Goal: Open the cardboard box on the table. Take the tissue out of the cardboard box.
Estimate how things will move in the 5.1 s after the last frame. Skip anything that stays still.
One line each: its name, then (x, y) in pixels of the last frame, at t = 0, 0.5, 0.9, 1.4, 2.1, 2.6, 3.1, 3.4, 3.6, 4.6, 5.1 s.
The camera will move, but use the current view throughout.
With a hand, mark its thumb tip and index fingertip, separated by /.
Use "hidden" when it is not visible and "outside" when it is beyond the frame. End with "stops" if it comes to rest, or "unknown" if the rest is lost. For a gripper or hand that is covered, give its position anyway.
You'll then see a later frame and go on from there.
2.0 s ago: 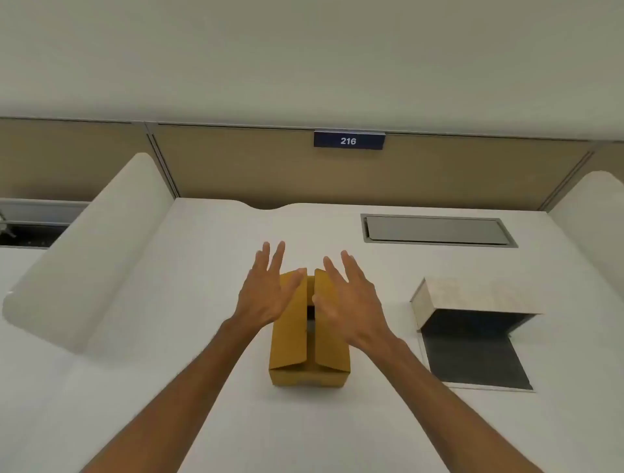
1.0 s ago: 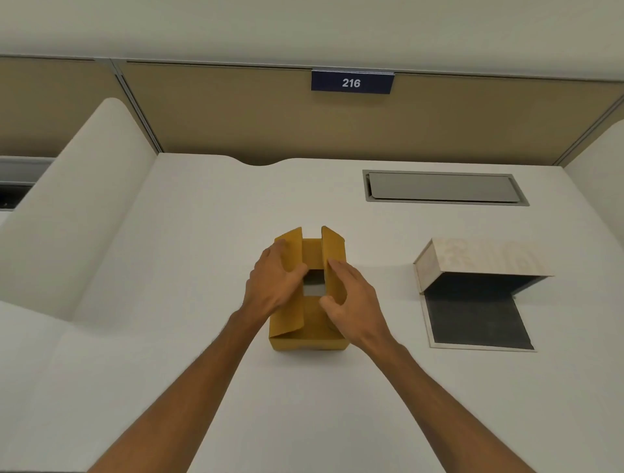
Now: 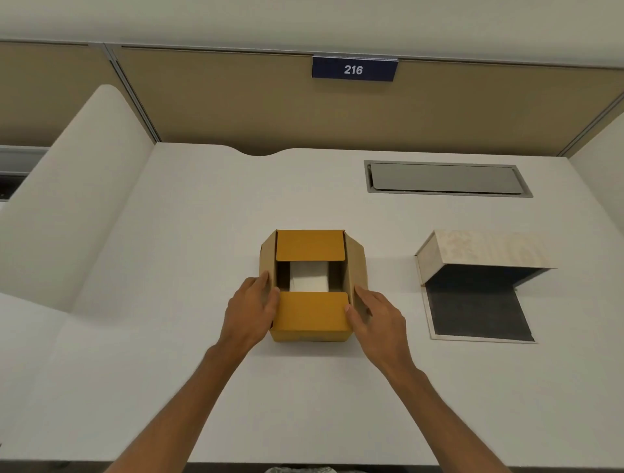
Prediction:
stack of white tissues: (309, 278) (309, 278) (309, 278) (309, 278) (309, 278) (308, 284) (308, 285) (307, 285) (306, 284) (303, 275) (332, 268)
left hand: (275, 285)/(265, 272) (297, 290)/(293, 269) (294, 300)/(296, 310) (300, 354)/(275, 297) (298, 348)/(270, 296) (298, 345)/(272, 296) (296, 344)/(273, 298) (296, 343)/(272, 297) (293, 344)/(272, 297) (293, 345)/(271, 297) (295, 346)/(273, 292)
right hand: (347, 305)/(358, 288) (342, 272)/(348, 243) (334, 233)/(336, 231) (340, 216)/(349, 197) (336, 233)/(338, 238) (294, 288)/(332, 265) (302, 292)/(326, 283) (299, 288)/(327, 283) (299, 287)/(320, 282) (289, 279)/(318, 261) (313, 270)/(343, 245)

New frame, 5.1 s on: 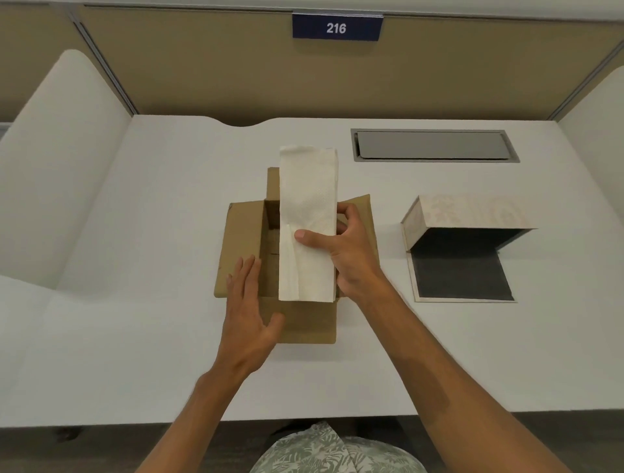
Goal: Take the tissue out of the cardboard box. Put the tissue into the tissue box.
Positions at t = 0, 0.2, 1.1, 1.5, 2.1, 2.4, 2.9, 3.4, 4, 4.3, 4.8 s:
stack of white tissues: (308, 224) (345, 219) (503, 326) (488, 332) (502, 331) (504, 329) (502, 328) (502, 327) (528, 325) (538, 320) (496, 270)
left hand: (280, 309)/(257, 257) (299, 276)/(282, 240) (475, 351)/(468, 299) (461, 353)/(455, 317) (505, 361)/(483, 312) (511, 344)/(495, 312) (509, 342)/(493, 310) (510, 340)/(495, 309) (527, 341)/(519, 306) (489, 321)/(472, 296) (457, 257)/(437, 263)
right hand: (294, 232)/(325, 208) (327, 229)/(356, 198) (492, 345)/(482, 310) (500, 351)/(487, 308) (510, 342)/(500, 309) (531, 344)/(553, 296) (521, 357)/(536, 311) (518, 359)/(537, 309) (556, 337)/(556, 307) (568, 315)/(562, 296) (521, 260)/(514, 259)

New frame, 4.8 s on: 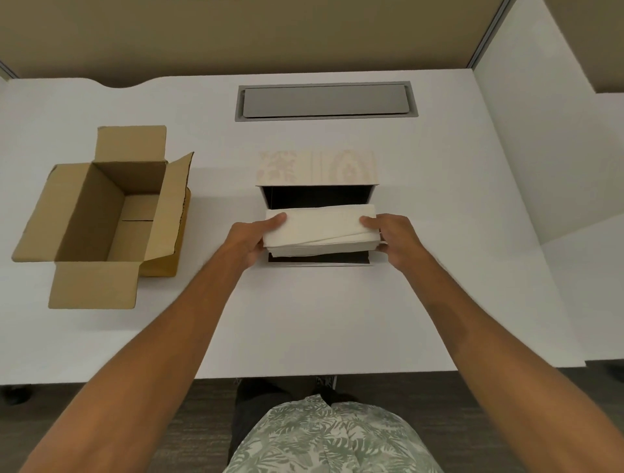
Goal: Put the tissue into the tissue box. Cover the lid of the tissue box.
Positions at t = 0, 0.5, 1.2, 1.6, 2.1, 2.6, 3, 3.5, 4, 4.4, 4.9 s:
stack of white tissues: (322, 229) (317, 228) (320, 230) (319, 228) (317, 229) (317, 230) (318, 237) (318, 240) (319, 248) (318, 247) hidden
pale patterned tissue box with hinged lid: (318, 198) (318, 198) (318, 198) (318, 198) (318, 198) (315, 201) (315, 210) (315, 213) (315, 217) (315, 216) (319, 220)
left hand: (286, 218)/(277, 225) (285, 210)/(269, 226) (285, 213)/(265, 219) (306, 234)/(283, 205) (331, 272)/(322, 230) (332, 272)/(326, 230) (336, 275)/(328, 233) (332, 276)/(328, 232) (334, 283)/(327, 237) (331, 282)/(323, 239) (291, 242)/(262, 190)
right hand: (360, 219)/(365, 219) (355, 217)/(363, 224) (358, 218)/(374, 225) (357, 218)/(373, 228) (355, 154)/(360, 133) (340, 195)/(346, 159) (343, 211)/(346, 176) (350, 212)/(347, 179) (362, 218)/(349, 191) (361, 213)/(349, 187) (370, 233)/(347, 206)

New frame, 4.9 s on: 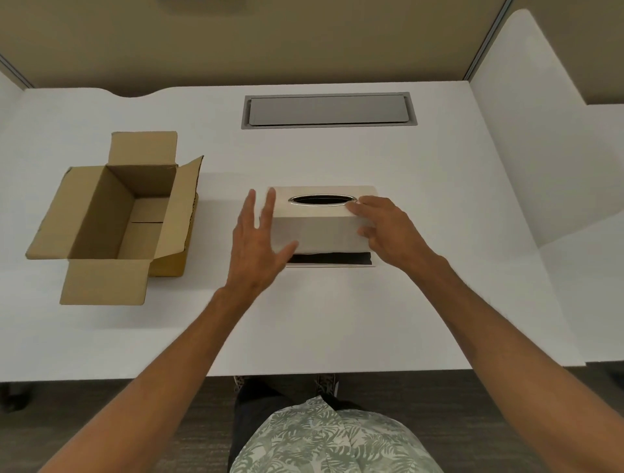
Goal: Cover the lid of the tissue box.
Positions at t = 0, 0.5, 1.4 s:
left hand: (297, 242)/(269, 190) (285, 257)/(274, 225) (293, 252)/(270, 214)
right hand: (372, 234)/(351, 207) (370, 257)/(350, 231) (358, 252)/(353, 227)

